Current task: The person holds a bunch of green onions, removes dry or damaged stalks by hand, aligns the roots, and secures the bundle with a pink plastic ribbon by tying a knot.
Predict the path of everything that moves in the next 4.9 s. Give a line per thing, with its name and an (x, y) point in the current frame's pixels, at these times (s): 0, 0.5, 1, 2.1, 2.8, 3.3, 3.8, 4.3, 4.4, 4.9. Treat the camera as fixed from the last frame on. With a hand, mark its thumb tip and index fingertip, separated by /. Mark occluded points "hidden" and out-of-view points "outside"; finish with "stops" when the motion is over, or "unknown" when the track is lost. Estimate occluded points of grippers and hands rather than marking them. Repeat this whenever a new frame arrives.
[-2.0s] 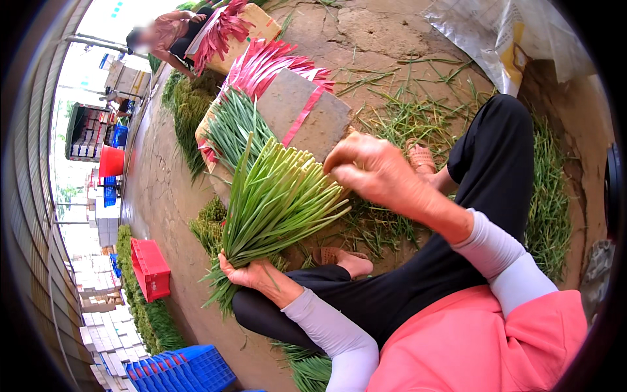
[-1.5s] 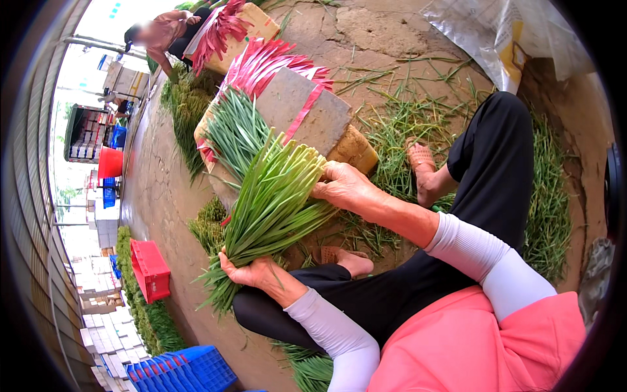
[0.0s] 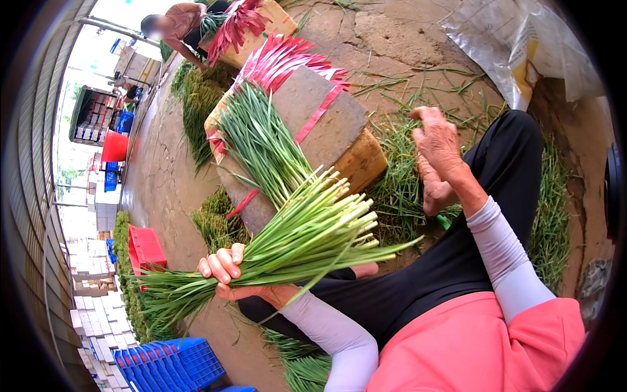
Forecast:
bunch of green onions: (279, 250) (286, 257) (285, 259) (283, 263) (285, 264) (288, 265) (286, 265) (282, 266) (281, 264) (285, 257)
left hand: (222, 285)/(209, 275) (229, 289)/(214, 274) (227, 285)/(213, 272) (230, 291)/(210, 279) (231, 294)/(209, 279) (239, 289)/(215, 273) (243, 287)/(220, 273) (244, 287)/(220, 271) (244, 283)/(222, 270) (246, 272)/(224, 259)
right hand: (415, 126)/(412, 117) (369, 156)/(366, 157) (368, 242)/(366, 234) (398, 180)/(399, 185) (366, 221)/(363, 213) (376, 224)/(375, 224) (333, 250)/(338, 241) (320, 235)/(321, 221) (319, 231)/(318, 222) (325, 226)/(324, 218)

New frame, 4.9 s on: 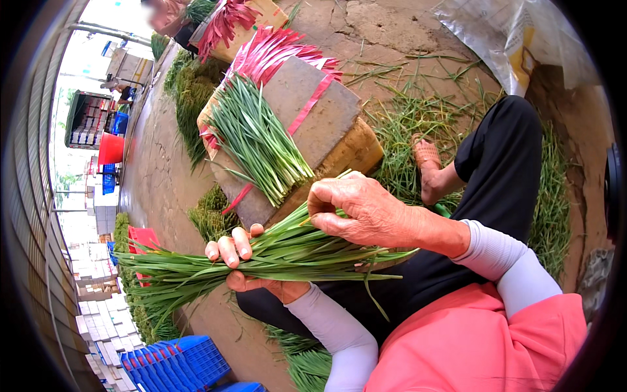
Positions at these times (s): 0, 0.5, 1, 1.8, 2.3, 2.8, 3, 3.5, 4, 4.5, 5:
bunch of green onions: (279, 253) (288, 247) (280, 238) (279, 235) (273, 234) (294, 228) (291, 229) (293, 236) (286, 249) (283, 245) (281, 253)
left hand: (240, 270)/(217, 257) (229, 263)/(212, 250) (219, 262)/(203, 247) (219, 259)/(211, 253) (219, 257)/(210, 248) (240, 235)/(237, 229) (243, 232)/(239, 222) (239, 243)/(232, 230) (229, 255)/(210, 228) (222, 257)/(206, 235) (226, 265)/(208, 242)
right hand: (319, 220)/(318, 210) (303, 164)/(301, 174) (374, 254)/(367, 246) (406, 229)/(404, 222) (505, 39)/(478, 41) (329, 159)/(320, 148) (345, 202)/(333, 191) (377, 199)/(369, 180) (355, 237)/(341, 204) (386, 184)/(371, 189) (361, 174)/(343, 157)

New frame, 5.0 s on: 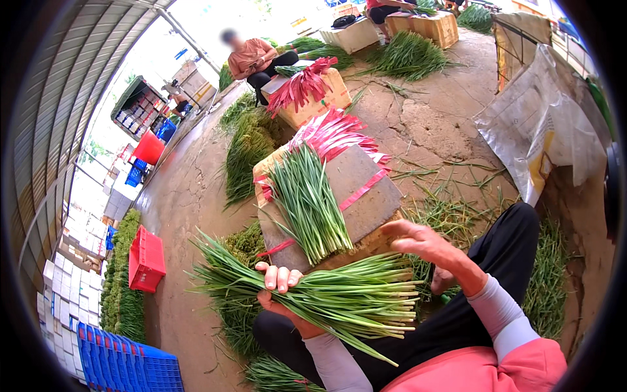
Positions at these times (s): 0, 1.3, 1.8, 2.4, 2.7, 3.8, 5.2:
bunch of green onions: (318, 294) (315, 287) (309, 279) (303, 277) (307, 273) (292, 268) (295, 269)
left hand: (267, 290)/(261, 266) (247, 289)/(245, 276) (248, 286)/(251, 280) (248, 286)/(252, 276) (254, 284)/(260, 273) (247, 291)/(252, 268) (259, 287)/(254, 271)
right hand: (397, 249)/(384, 234) (398, 286)/(376, 266) (388, 280)/(388, 289) (426, 236)/(426, 235) (396, 266)/(392, 256) (382, 249)/(378, 239) (381, 238)/(373, 237)

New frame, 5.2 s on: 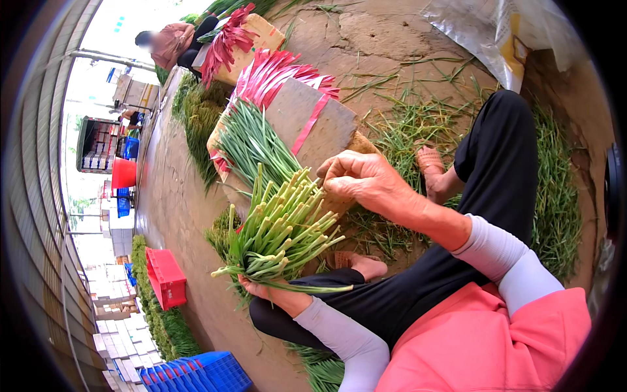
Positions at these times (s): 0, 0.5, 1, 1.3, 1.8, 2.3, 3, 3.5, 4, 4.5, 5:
bunch of green onions: (274, 235) (284, 228) (280, 230) (275, 237) (278, 237) (272, 238) (278, 247) (282, 248) (292, 254) (293, 262) (322, 175)
left hand: (245, 269)/(238, 253) (237, 268)/(239, 252) (236, 269)/(237, 252) (237, 272)/(239, 251) (238, 267)/(239, 248) (235, 271)/(239, 249) (238, 273)/(245, 242) (237, 274)/(243, 241) (228, 285)/(220, 274) (220, 286)/(206, 259) (293, 126)/(296, 128)
right hand: (329, 185)/(323, 184) (339, 184)/(330, 183) (330, 222)/(331, 211) (376, 155)/(369, 142) (338, 201)/(338, 197) (333, 247)/(335, 234) (313, 225)/(306, 210) (323, 212)/(320, 205) (373, 196)/(374, 192) (336, 214)/(324, 179) (334, 173)/(319, 187)

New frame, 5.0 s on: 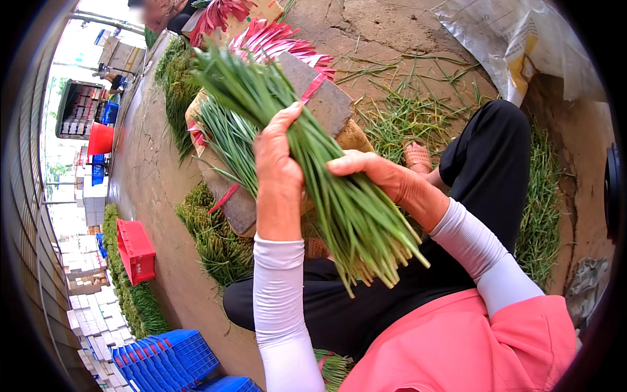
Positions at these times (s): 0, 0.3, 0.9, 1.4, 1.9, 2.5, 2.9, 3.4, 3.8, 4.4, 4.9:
bunch of green onions: (315, 162) (358, 140) (330, 141) (379, 126) (382, 129) (380, 131) (381, 132) (372, 132) (344, 129) (320, 146) (318, 140)
left hand: (290, 103)/(291, 105) (270, 118)/(245, 110) (363, 220)/(335, 186) (383, 255)/(361, 219) (372, 214)/(371, 206) (369, 218)/(371, 202) (374, 223)/(379, 216) (369, 215)/(366, 207) (365, 218)/(344, 192) (347, 214)/(352, 203) (363, 216)/(361, 204)
right hand: (331, 163)/(310, 174) (379, 131)/(339, 136) (336, 141)/(322, 154) (398, 112)/(353, 109) (396, 112)/(355, 111) (394, 114)/(353, 115) (395, 113)/(354, 114) (383, 117)/(348, 120) (341, 136)/(336, 134) (357, 174)/(353, 166) (345, 184)/(349, 174)

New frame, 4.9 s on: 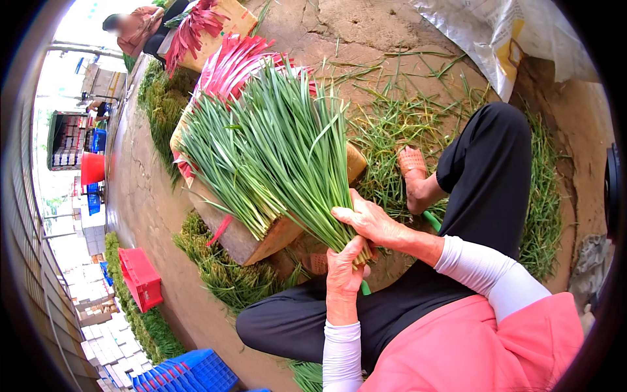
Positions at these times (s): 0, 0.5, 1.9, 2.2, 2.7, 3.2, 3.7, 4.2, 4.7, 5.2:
bunch of green onions: (304, 167) (323, 206) (294, 279) (295, 281) (295, 277) (291, 275) (293, 277) (293, 277) stops
left hand: (360, 241)/(356, 226) (310, 314)/(295, 300) (308, 363)/(279, 360) (307, 362)/(277, 360) (303, 359)/(276, 356) (303, 356)/(276, 355) (302, 356)/(276, 355) stops
right hand: (337, 211)/(340, 196) (356, 154)/(341, 163) (325, 319)/(320, 316) (326, 326)/(327, 324) (345, 241)/(348, 232) (333, 230)/(337, 224) (335, 255)/(335, 246) (283, 216)/(273, 210) (272, 162)/(266, 160) (277, 150)/(274, 162)

